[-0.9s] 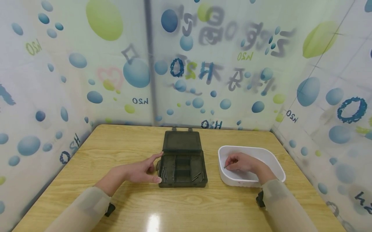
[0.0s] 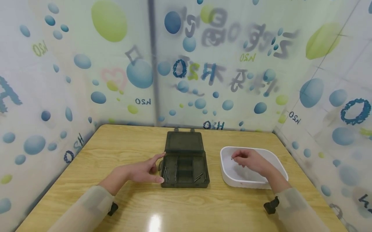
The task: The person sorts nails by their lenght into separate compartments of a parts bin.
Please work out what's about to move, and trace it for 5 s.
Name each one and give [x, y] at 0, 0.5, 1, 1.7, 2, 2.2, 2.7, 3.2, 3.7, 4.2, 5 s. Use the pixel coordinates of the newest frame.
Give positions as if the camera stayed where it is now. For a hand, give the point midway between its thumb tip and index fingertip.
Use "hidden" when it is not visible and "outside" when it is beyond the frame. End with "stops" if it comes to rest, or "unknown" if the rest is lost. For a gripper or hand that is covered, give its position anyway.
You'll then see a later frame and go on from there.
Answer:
small metal nail: [232, 158] [227, 154] [219, 152] [206, 156] [203, 160] [203, 161] hidden hidden hidden hidden hidden
left hand: [161, 165] [161, 165] [162, 165] [162, 165] [162, 165] [162, 165] [162, 165] [162, 165] [158, 144] [163, 142] [163, 143]
right hand: [229, 159] [225, 155] [214, 150] [202, 156] [198, 161] [198, 163] [199, 162] [206, 161] [202, 147] stops

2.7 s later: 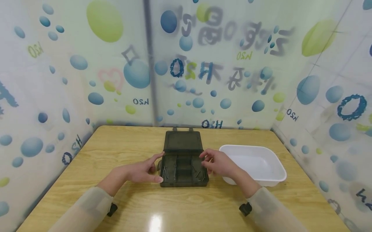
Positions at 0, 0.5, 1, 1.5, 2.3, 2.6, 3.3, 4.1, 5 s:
left hand: [160, 165] [160, 165] [156, 144] [161, 142] [161, 143] [162, 141] [161, 135] [160, 141] [160, 169]
right hand: [198, 161] [204, 160] [201, 146] [200, 144] [199, 145] [200, 143] [200, 137] [202, 142] [201, 171]

